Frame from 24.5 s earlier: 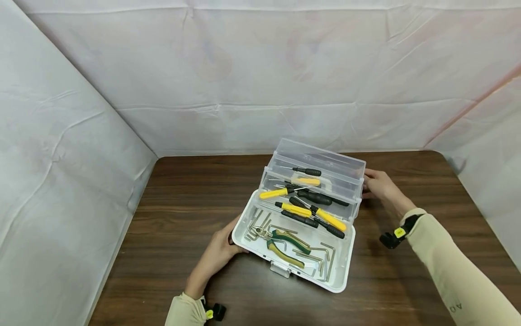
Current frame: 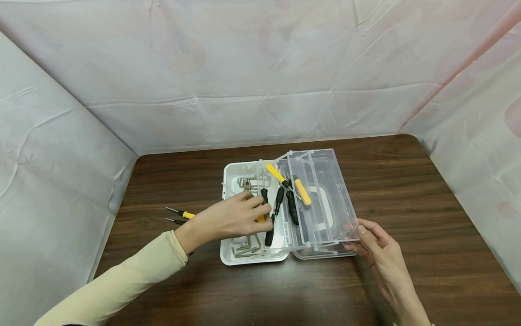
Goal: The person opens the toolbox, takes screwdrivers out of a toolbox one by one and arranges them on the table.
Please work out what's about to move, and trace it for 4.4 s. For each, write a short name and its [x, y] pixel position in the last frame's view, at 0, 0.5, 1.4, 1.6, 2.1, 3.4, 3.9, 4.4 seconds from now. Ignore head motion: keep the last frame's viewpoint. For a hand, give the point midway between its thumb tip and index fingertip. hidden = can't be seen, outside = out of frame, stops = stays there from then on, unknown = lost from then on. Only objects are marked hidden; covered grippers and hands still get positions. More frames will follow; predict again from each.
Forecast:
yellow screwdriver with black collar: [259, 217] [234, 206] [205, 203] [200, 202] [194, 203] [190, 199] stops
left hand: [261, 221] [237, 212] [204, 206] [200, 204] [195, 203] [189, 199] [190, 197] [193, 196]

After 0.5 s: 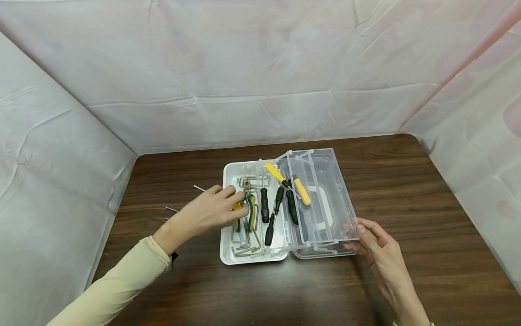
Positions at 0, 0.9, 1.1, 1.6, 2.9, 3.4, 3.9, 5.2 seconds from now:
yellow screwdriver with black collar: [234, 206] [205, 202] [199, 202] [194, 202] [189, 199] [189, 199] [190, 199] hidden
left hand: [237, 212] [204, 205] [200, 204] [195, 203] [189, 199] [190, 197] [193, 196] [244, 181]

